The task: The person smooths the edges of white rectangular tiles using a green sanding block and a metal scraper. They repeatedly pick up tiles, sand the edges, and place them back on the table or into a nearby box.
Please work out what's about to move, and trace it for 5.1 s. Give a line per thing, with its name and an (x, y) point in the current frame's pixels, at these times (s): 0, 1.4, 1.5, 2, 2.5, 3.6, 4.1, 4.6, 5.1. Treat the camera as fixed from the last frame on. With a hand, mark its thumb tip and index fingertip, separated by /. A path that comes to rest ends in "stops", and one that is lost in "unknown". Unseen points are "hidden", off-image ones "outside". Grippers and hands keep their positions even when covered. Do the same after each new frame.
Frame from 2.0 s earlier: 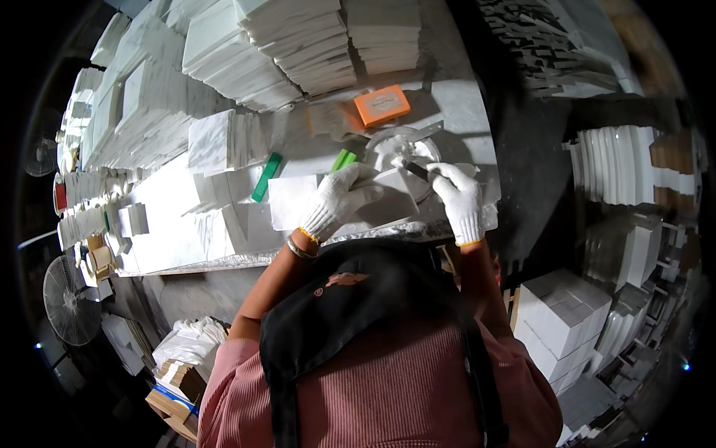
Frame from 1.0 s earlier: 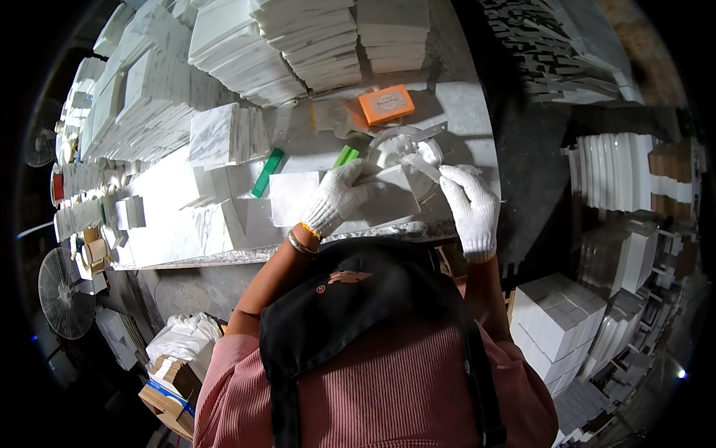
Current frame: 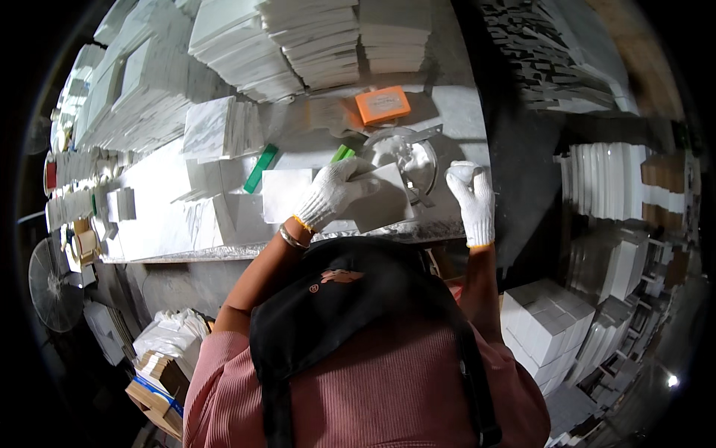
white rectangular tile: (377, 198) (377, 199) (377, 199) (377, 198) (373, 199) (363, 199) (378, 188) (291, 209) (292, 202)
flat metal scraper blade: (418, 193) (418, 193) (418, 193) (418, 193) (418, 193) (410, 174) (427, 171) (419, 210) (342, 235)
small white glue bottle: (461, 172) (428, 180) (428, 180) (470, 177) (459, 177) stops
left hand: (374, 185)/(370, 172) (375, 188)/(372, 175) (375, 188)/(372, 175) (373, 185)/(371, 172) (371, 187)/(367, 174) (366, 188)/(361, 174) (383, 176)/(381, 149) (297, 193)/(307, 182) (294, 190)/(300, 162)
right hand: (450, 178)/(457, 166) (423, 189)/(431, 172) (424, 189)/(431, 171) (465, 184)/(472, 170) (470, 192)/(475, 176) (426, 184)/(425, 171) (437, 185)/(441, 172) (429, 229)/(432, 214) (363, 249)/(369, 229)

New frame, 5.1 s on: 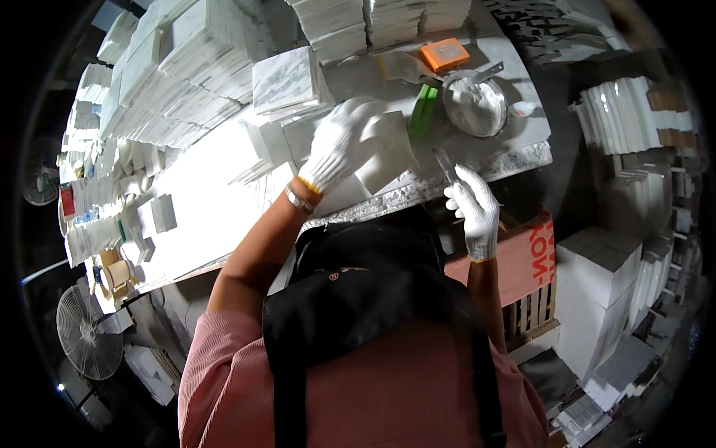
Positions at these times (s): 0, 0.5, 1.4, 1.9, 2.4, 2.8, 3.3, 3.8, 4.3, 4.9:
flat metal scraper blade: (446, 167) (401, 151) (384, 157) (393, 149) (388, 155) (394, 146) (406, 155) (452, 170) (420, 194) (433, 161)
left hand: (380, 139)/(383, 108) (381, 187)/(374, 134) (381, 188)/(374, 135) (377, 185)/(368, 131) (382, 192)/(368, 132) (382, 189)/(368, 131) (391, 187)/(362, 120) (417, 179)/(418, 136) (425, 206)/(427, 202) (387, 186)/(374, 123)
right hand: (460, 187)/(458, 169) (431, 155)/(424, 143) (410, 173)/(403, 154) (429, 161)/(418, 147) (421, 170)/(413, 154) (425, 164)/(418, 147) (425, 187)/(430, 154) (451, 200)/(470, 175) (424, 223)/(432, 193) (445, 180)/(444, 168)

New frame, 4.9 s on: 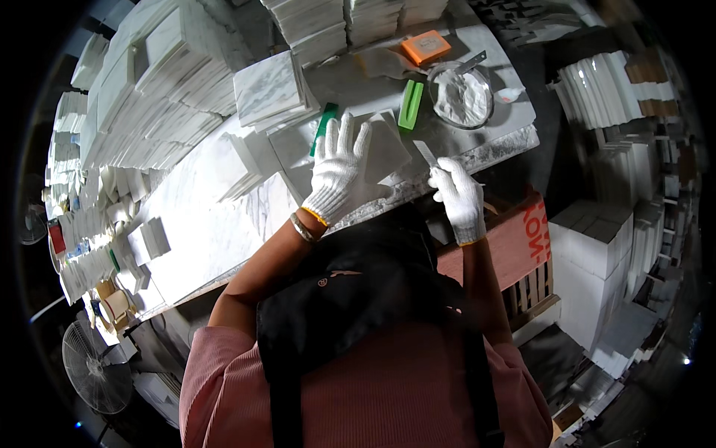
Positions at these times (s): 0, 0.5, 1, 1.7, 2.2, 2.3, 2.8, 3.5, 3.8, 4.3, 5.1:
white rectangular tile: (374, 150) (363, 146) (361, 146) (362, 146) (362, 144) (362, 144) (362, 145) (359, 145) (352, 137) (372, 143) (374, 144)
flat metal scraper blade: (427, 156) (398, 145) (389, 141) (390, 141) (393, 142) (393, 142) (392, 142) (409, 141) (419, 131) (413, 129) (388, 141)
left hand: (382, 184)/(363, 122) (366, 181)/(350, 137) (367, 183)/(352, 142) (369, 182)/(356, 142) (367, 180)/(355, 140) (368, 180)/(355, 140) (369, 180)/(356, 140) (360, 181)/(360, 133) (352, 157)/(350, 126) (365, 156)/(365, 137) (357, 150)/(360, 134)
right hand: (438, 172)/(436, 160) (414, 163)/(410, 144) (408, 166)/(405, 149) (407, 170)/(402, 153) (410, 166)/(406, 149) (410, 166)/(406, 150) (408, 168)/(404, 152) (419, 159)/(414, 141) (432, 145)/(426, 142) (439, 131)/(425, 119) (415, 135)/(396, 126)

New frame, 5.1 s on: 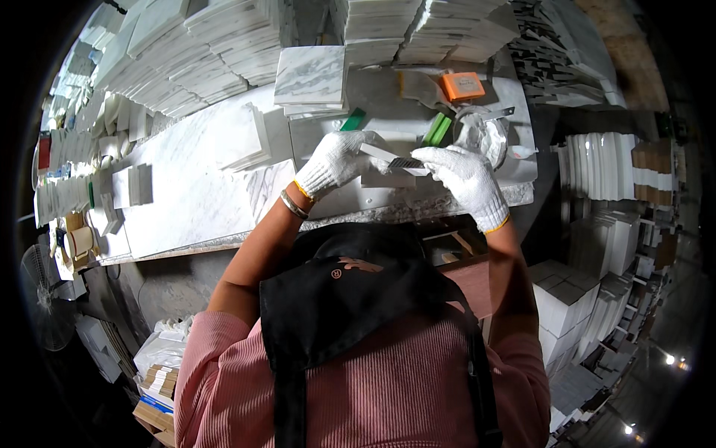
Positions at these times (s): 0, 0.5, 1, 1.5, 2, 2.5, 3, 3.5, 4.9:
white rectangular tile: (393, 161) (391, 160) (392, 163) (396, 159) (391, 202) (395, 164) (391, 162) (391, 159) (382, 168)
flat metal scraper blade: (407, 164) (408, 156) (391, 159) (391, 183) (404, 222) (416, 171) (409, 156) (408, 172) (468, 177)
left hand: (373, 162)/(380, 148) (375, 163)/(379, 149) (376, 162)/(377, 149) (382, 167)/(379, 145) (396, 170)/(413, 185) (389, 183)/(387, 148) (375, 166)/(384, 154) (375, 166)/(383, 153) (383, 155)/(385, 147)
right hand: (434, 166)/(420, 152) (431, 173)/(422, 151) (408, 181)/(408, 156) (404, 203)/(404, 165) (418, 210)/(417, 201) (408, 181)/(408, 178) (438, 160)/(426, 147) (435, 172)/(423, 158) (458, 194)/(471, 171)

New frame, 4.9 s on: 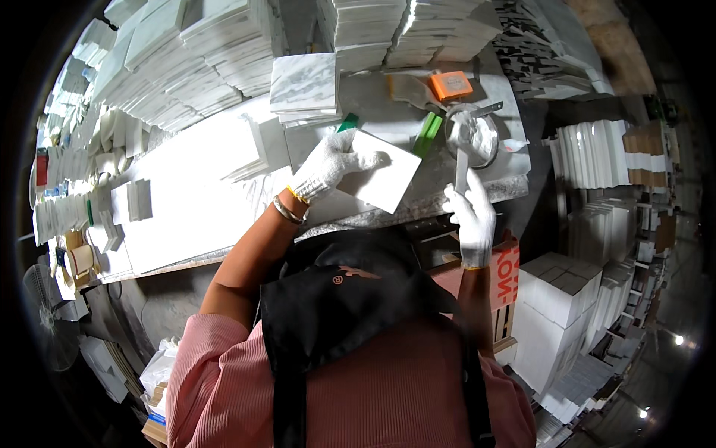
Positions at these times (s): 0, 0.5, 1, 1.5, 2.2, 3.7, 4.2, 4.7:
white rectangular tile: (376, 170) (380, 185) (376, 178) (382, 164) (379, 171) (370, 155) (351, 229) (358, 355)
flat metal scraper blade: (461, 172) (420, 191) (461, 175) (451, 174) (464, 141) hidden hidden hidden
light green sanding block: (427, 134) (427, 134) (427, 134) (427, 134) (427, 134) (425, 219) (394, 301) (359, 384)
left hand: (377, 156)/(378, 149) (386, 165)/(390, 161) (378, 164)/(382, 158) (424, 190)/(421, 158) (419, 241)/(422, 227) (358, 194)/(396, 142) (344, 254)/(383, 226) (328, 351)/(374, 366)
right hand: (452, 189)/(463, 166) (426, 197)/(429, 169) (460, 197)/(469, 176) (450, 200)/(460, 175) (467, 159)/(473, 149) (398, 231)/(408, 201) (366, 313)/(416, 277) (352, 378)/(377, 372)

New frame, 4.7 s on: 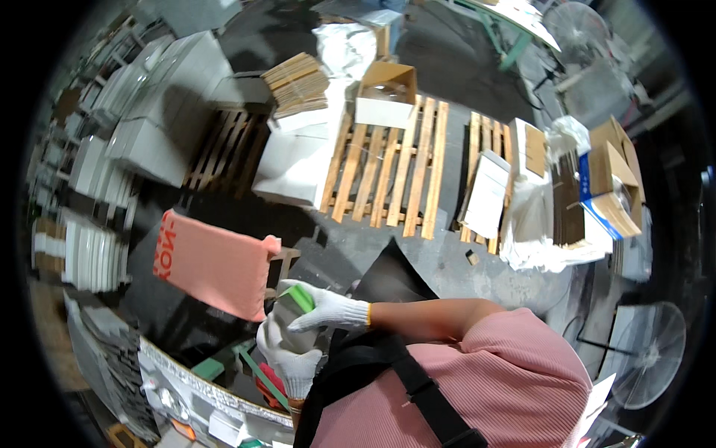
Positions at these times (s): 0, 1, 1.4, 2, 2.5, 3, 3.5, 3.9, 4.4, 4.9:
white rectangular tile: (286, 326) (467, 195) (480, 117) (488, 37) (506, 33) (486, 8) outside outside outside (445, 1)
light green sanding block: (298, 299) (504, 182) (518, 118) (509, 24) (517, 12) outside outside outside outside outside
left hand: (312, 347)/(271, 315) (472, 190)/(469, 186) (482, 108)/(480, 108) (492, 30)/(486, 33) (507, 29)/(506, 29) (488, 3)/(485, 5) outside outside outside outside
right hand: (292, 330)/(282, 284) (493, 193)/(492, 169) (517, 115)/(515, 113) (506, 22)/(506, 25) (514, 14)/(512, 12) (498, 1)/outside outside outside outside outside

